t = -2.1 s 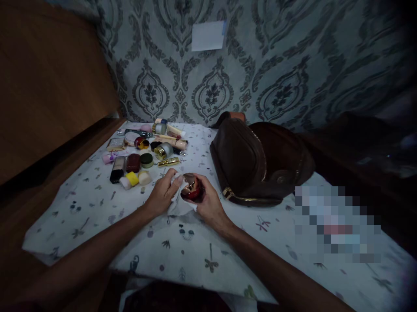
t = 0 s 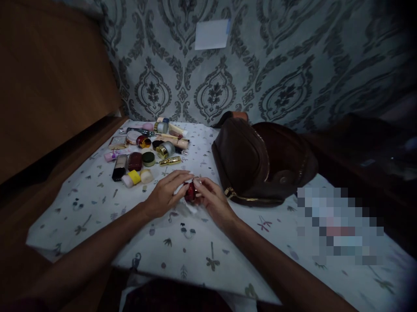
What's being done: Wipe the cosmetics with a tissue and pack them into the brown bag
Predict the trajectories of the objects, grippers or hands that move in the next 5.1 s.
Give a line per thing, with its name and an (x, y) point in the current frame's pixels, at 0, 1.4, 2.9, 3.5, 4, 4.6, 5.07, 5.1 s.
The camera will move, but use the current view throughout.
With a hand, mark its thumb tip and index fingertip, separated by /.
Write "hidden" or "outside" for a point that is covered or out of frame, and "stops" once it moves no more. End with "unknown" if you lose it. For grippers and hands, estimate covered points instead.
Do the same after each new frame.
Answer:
red cosmetic jar with gold lid: (191, 192) (190, 175) (190, 181) (194, 184) (213, 177) (348, 118) (305, 124) (310, 125)
white tissue: (188, 199) (185, 190) (181, 194) (186, 198) (175, 194) (197, 213) hidden hidden
brown leather bag: (262, 162) (262, 162) (262, 162) (262, 162) (262, 162) (262, 162) (268, 169) (268, 169)
left hand: (188, 186)/(197, 178) (190, 186)/(190, 168) (189, 186)/(187, 170) (191, 190)/(183, 176) (165, 160)/(173, 165) (278, 181)/(291, 161) (286, 175)/(282, 174) (286, 176)/(285, 173)
right hand: (195, 181)/(193, 184) (198, 178)/(199, 177) (190, 194)/(192, 172) (187, 197)/(193, 175) (200, 185)/(210, 173) (318, 123)/(328, 109) (280, 131)/(300, 115) (283, 131)/(305, 113)

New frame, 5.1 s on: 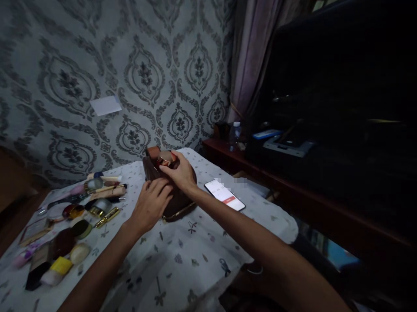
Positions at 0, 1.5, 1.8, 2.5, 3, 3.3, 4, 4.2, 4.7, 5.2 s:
red cosmetic jar with gold lid: (168, 160) hidden hidden hidden (165, 172) (165, 172) (161, 177) stops
brown leather bag: (172, 189) (171, 183) (172, 180) (176, 186) (178, 186) (177, 192) stops
left hand: (171, 194)/(174, 191) (172, 204)/(174, 197) (180, 199)/(180, 190) (161, 178)/(165, 170) (145, 174)/(149, 171) (142, 177)/(147, 174) (142, 179)/(147, 176) (142, 180)/(147, 176) (143, 179)/(148, 177) (142, 180)/(150, 173)

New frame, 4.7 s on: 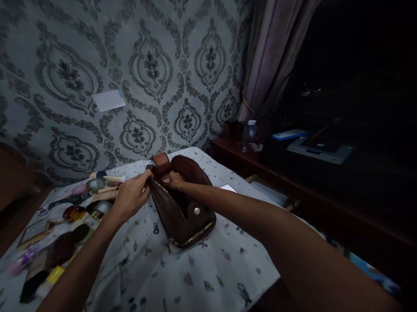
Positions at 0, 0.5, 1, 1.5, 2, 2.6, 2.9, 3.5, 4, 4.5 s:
white tissue: hidden (110, 290) (110, 290) (110, 290) (96, 266) (84, 260) (88, 258) (99, 251) (110, 258) (117, 250)
frosted jar with gold lid: (100, 211) (100, 211) (100, 211) (100, 211) (100, 211) (104, 208) (105, 207) (121, 239) (127, 239) (132, 223)
left hand: (147, 184)/(152, 182) (146, 186)/(155, 177) (127, 211)/(139, 201) (117, 299)/(121, 267) (95, 265)/(101, 264) (101, 215)/(98, 205) (105, 214)/(100, 203) (113, 252)/(113, 230) (112, 265)/(118, 244) (111, 256)/(123, 244)
right hand: (162, 187)/(167, 179) (159, 179)/(161, 174) (190, 217)/(196, 225) (135, 274)/(120, 275) (108, 251)/(103, 249) (115, 249)/(112, 251) (116, 249)/(112, 252) (112, 258)/(114, 224) (116, 262)/(112, 238) (117, 235)/(129, 223)

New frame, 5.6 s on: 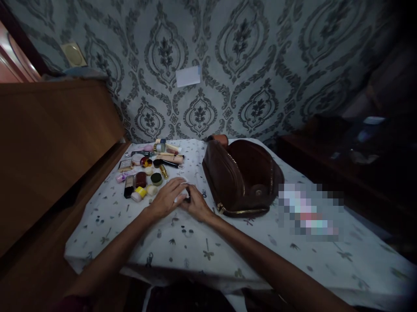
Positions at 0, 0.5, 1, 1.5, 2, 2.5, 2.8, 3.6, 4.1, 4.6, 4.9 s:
white tissue: (182, 192) (176, 189) (174, 187) (174, 190) (167, 201) (170, 199) (170, 201) (163, 186) (167, 186) (171, 188) (176, 189)
frosted jar with gold lid: (187, 194) (181, 198) (177, 200) (178, 199) (176, 194) (177, 193) (175, 194) (177, 198) (181, 188) stops
left hand: (185, 195)/(190, 186) (181, 188)/(183, 182) (171, 182)/(179, 177) (176, 185)/(180, 187) (170, 179)/(178, 191) (174, 181)/(178, 187) (176, 183)/(176, 188) (169, 180)/(168, 179) (172, 181)/(169, 178) (176, 188)/(178, 179) (190, 202)/(177, 175)
right hand: (179, 201)/(179, 187) (175, 205)/(178, 189) (175, 204)/(178, 186) (176, 206)/(175, 189) (178, 202)/(176, 184) (186, 202)/(175, 187) (188, 203)/(174, 190) (176, 206)/(175, 188) (179, 197)/(183, 181) (184, 188)/(185, 184) (187, 185)/(182, 185)

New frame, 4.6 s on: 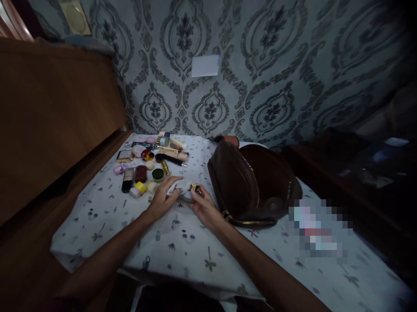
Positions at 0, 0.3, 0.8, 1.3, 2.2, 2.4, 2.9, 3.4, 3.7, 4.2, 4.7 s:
frosted jar with gold lid: (190, 192) (188, 193) (187, 192) (189, 197) (190, 192) (186, 194) (184, 194) (184, 199) (183, 196) stops
left hand: (181, 190)/(183, 179) (194, 205)/(182, 174) (188, 203)/(183, 177) (191, 207)/(188, 179) (187, 198)/(184, 185) (180, 186)/(183, 187) (175, 187)/(177, 184) (182, 188)/(184, 184) (177, 185)/(183, 183) (190, 207)/(188, 182) (186, 198)/(186, 182)
right hand: (191, 191)/(191, 185) (194, 187)/(187, 187) (196, 188)/(191, 185) (196, 189)/(195, 191) (192, 193)/(191, 187) (189, 196)/(189, 185) (188, 196)/(189, 187) (185, 199)/(187, 192) (187, 196)/(189, 193) (192, 193)/(189, 185) (191, 195)/(190, 193)

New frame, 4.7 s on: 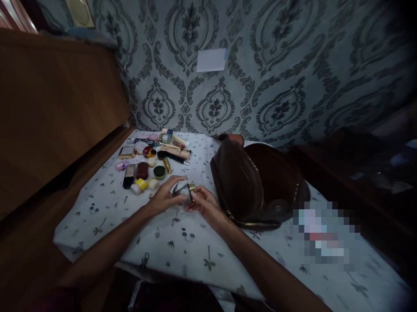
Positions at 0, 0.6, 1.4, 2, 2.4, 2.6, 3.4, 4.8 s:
white tissue: (177, 186) (177, 186) (188, 190) (187, 183) (178, 191) (177, 193) (188, 192) (180, 199)
frosted jar with gold lid: (186, 192) (187, 189) (196, 186) (196, 190) (195, 185) (195, 185) (199, 186) (189, 204)
left hand: (187, 196)/(188, 180) (188, 200)/(186, 178) (190, 204)/(199, 205) (183, 191)/(190, 188) (184, 188)/(181, 186) (184, 187)/(179, 186) (185, 199)/(194, 199) (191, 207)/(188, 195)
right hand: (192, 193)/(192, 191) (190, 194)/(189, 183) (201, 181)/(194, 183) (200, 182)/(193, 186) (201, 185)/(200, 181) (199, 188)/(200, 178) (203, 182)/(197, 181) (179, 217)/(181, 197)

